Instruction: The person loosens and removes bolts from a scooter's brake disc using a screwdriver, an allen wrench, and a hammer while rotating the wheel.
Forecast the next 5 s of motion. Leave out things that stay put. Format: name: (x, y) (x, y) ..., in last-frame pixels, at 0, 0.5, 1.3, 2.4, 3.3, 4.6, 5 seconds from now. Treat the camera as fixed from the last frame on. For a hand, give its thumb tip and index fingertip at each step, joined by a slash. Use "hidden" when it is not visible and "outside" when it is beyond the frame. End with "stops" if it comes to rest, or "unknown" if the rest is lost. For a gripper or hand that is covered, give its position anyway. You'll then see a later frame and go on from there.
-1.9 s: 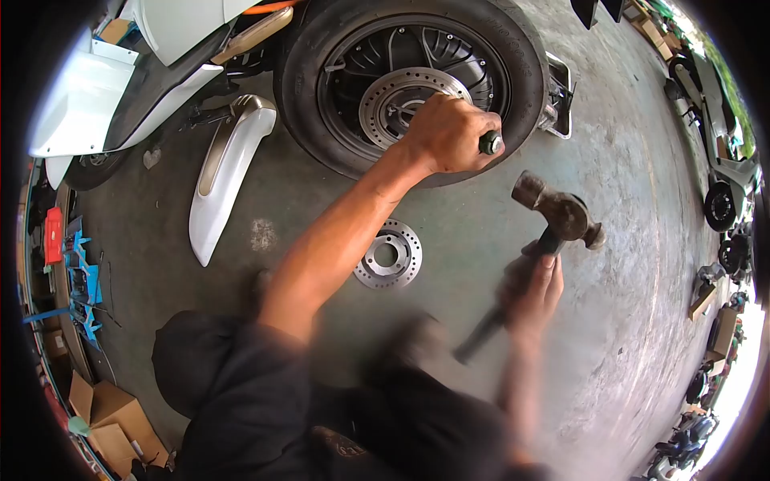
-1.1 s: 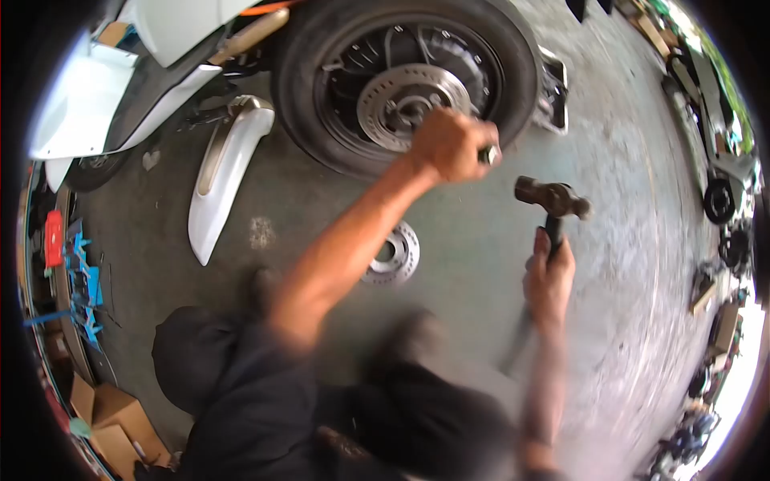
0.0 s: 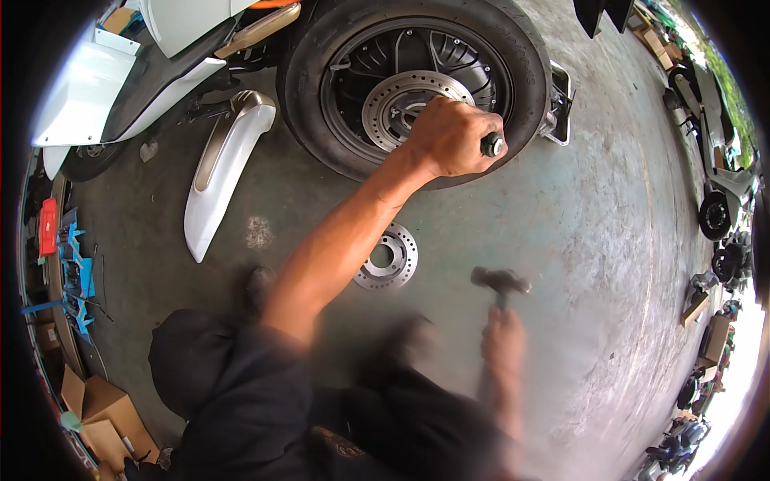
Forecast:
ball-peen hammer: (500, 301) (555, 206) (491, 303) (462, 329) (464, 328) (461, 77) (628, 204)
dark green-handled screwdriver: (490, 144) (486, 142) (488, 158) (393, 87) (432, 56) (425, 63) (426, 57)
left hand: (499, 138)/(488, 140) (494, 138)/(489, 136) (494, 150)/(483, 152) (443, 85)/(407, 107) (456, 75)/(444, 78) (462, 70)/(435, 84) (462, 67)/(430, 83)
right hand: (494, 304)/(493, 323) (545, 212)/(536, 223) (482, 307)/(486, 321) (453, 341)/(469, 336) (456, 338)/(469, 336) (546, 98)/(557, 95) (509, 109)/(536, 106)

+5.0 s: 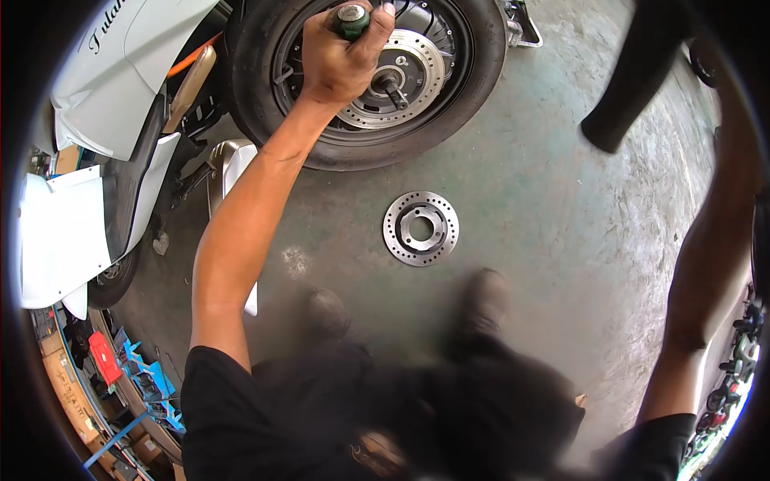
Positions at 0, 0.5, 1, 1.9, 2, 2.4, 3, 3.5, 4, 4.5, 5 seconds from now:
ball-peen hammer: (638, 66) (552, 115) (553, 46) (631, 116) outside (497, 2) outside outside hidden hidden (247, 90)
dark green-handled screwdriver: (351, 22) (319, 35) (341, 32) (348, 34) (344, 35) (329, 38) (318, 53) (296, 58) hidden hidden hidden
left hand: (393, 12)/(371, 42) (378, 26)/(350, 49) (387, 20)/(363, 47) (388, 18)/(365, 46) (394, 22)/(369, 49) (376, 20)/(359, 50) (367, 37)/(365, 48) (332, 49)/(336, 51) (344, 58)/(336, 46) (336, 61)/(329, 51) (325, 74)/(323, 62)
right hand: (458, 19)/(486, 6) (543, 120)/(564, 148) (550, 51)/(545, 49) outside (473, 42)/(493, 55) (531, 38)/(555, 59) (479, 38)/(513, 42) (489, 60)/(491, 58) (478, 69)/(484, 69) (469, 29)/(450, 40) (362, 111)/(377, 98)

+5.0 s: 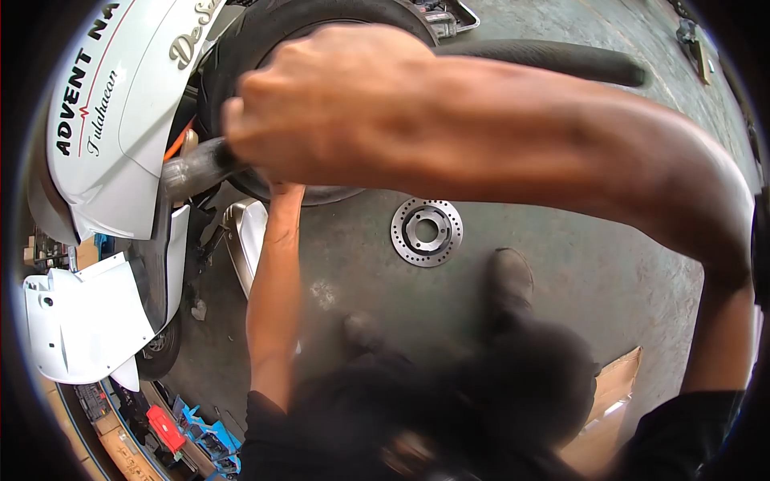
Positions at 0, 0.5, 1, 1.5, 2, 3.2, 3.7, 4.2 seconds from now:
ball-peen hammer: (217, 159) (517, 190) (540, 229) stops
dark green-handled screwdriver: hidden (425, 214) (482, 184) stops
metal tool tray: (448, 18) (448, 18) (448, 18) (421, 4) (421, 5) (493, 82) (517, 111) (528, 134)
grey and red cordless impact wrench: hidden (426, 13) (426, 13) (426, 13) (423, 11) (523, 111) (542, 136) (558, 144)
left hand: (283, 125)/(278, 116) (437, 216)/(430, 205) (483, 139)/(483, 125) (474, 136)/(468, 112) (475, 136)/(468, 112) (471, 143)/(460, 132) (461, 166)/(465, 156) (483, 178)/(488, 161)
right hand: (293, 146)/(304, 133) (524, 202)/(527, 191) (534, 124)/(533, 122) (460, 17)/(459, 16) (392, 26)/(390, 29) (524, 147)/(534, 144) (546, 177)/(555, 176) (559, 138)/(566, 118)

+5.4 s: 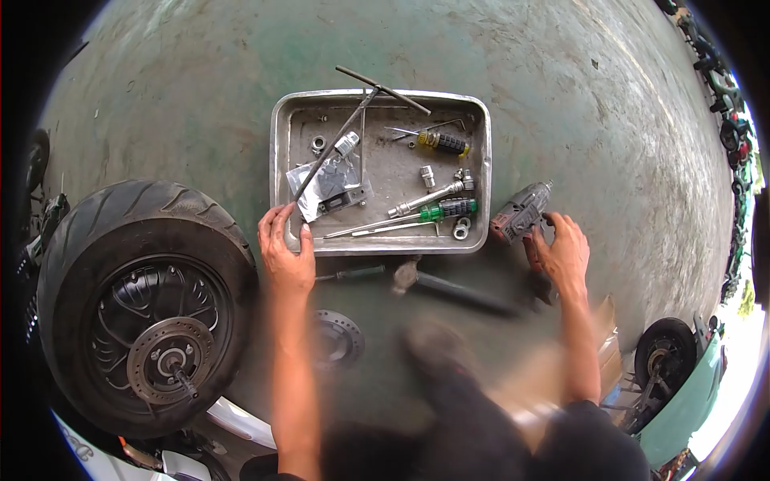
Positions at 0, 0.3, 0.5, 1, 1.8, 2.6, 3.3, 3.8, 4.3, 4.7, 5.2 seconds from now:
ball-peen hammer: (443, 287) (443, 287) (443, 287) (443, 287) (443, 287) (443, 287) (419, 275) (245, 428) (228, 428) (218, 426) (217, 412)
long silver allen wrench: (433, 126) (433, 126) (380, 201) (251, 420) (199, 406) (187, 421) (187, 423) (186, 426) (188, 422) (192, 418) (191, 414)
left hand: (302, 227)/(290, 204) (337, 297)/(342, 262) (302, 463)/outside outside outside (193, 417)/(193, 410) (193, 415)/(193, 405) (195, 415)/(195, 407) (198, 413)/(200, 405) (201, 408)/(200, 401) (202, 404)/(203, 397)
right hand: (537, 229)/(547, 209) (385, 178)/(370, 169) (371, 173)/(356, 169) (220, 409)/(242, 396) (173, 388)/(181, 384) (178, 393)/(184, 389) (419, 283)/(422, 261) (247, 423)/(235, 414) (228, 421)/(222, 411) (221, 416)/(214, 412) (229, 403)/(211, 398)

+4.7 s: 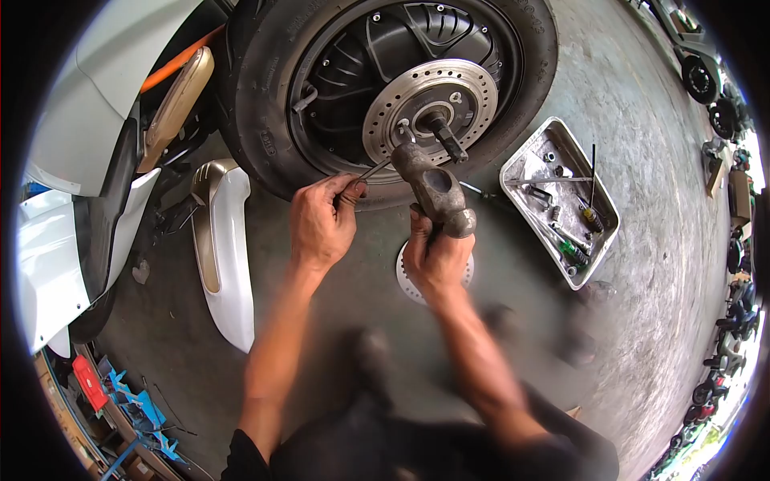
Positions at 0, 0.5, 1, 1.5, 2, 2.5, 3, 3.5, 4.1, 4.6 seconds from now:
ball-peen hammer: (436, 207) (438, 198) (449, 222) (480, 249) (481, 246) (482, 245) (491, 231) (500, 246) (485, 264) (485, 264)
long silver allen wrench: (375, 170) (377, 168) (383, 163) (383, 163) (389, 161) (393, 162) (426, 165) (407, 166) (411, 175) (443, 153)
left hand: (362, 180)/(357, 177) (364, 180)/(360, 179) (363, 178)/(357, 179) (367, 177)/(360, 182) (373, 177)/(364, 186) (385, 180)/(381, 190) (425, 177)/(436, 193) (407, 184)/(421, 198) (438, 212)/(422, 201) (523, 171)/(523, 147)
right hand: (414, 207)/(428, 194) (424, 210)/(424, 184) (420, 215)/(426, 203) (434, 228)/(446, 215) (454, 242)/(462, 227) (459, 241)/(464, 224) (470, 226)/(476, 220) (491, 244)/(502, 243) (433, 63)/(465, 76) (432, 63)/(464, 76)

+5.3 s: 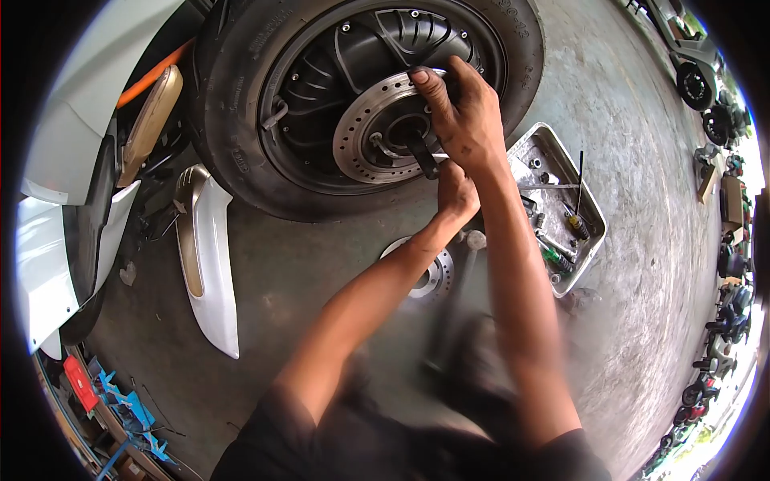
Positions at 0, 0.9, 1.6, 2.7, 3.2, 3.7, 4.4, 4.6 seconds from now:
long silver allen wrench: (409, 156) (431, 194) (303, 176) (316, 149) (351, 188) (390, 194) (406, 326) (409, 348)
left hand: (474, 159)/(479, 173) (455, 215)/(452, 219) (247, 197)/(246, 188) (260, 149)/(260, 135) (330, 221)/(320, 210) (414, 225)/(398, 200) (389, 335)/(388, 329) (378, 351)/(378, 341)
right hand: (407, 75)/(441, 86) (405, 191)/(414, 181) (383, 149)/(398, 152) (378, 162)/(385, 141) (388, 168)/(386, 138) (384, 160)/(395, 143) (474, 329)/(475, 317) (445, 351)/(445, 343)

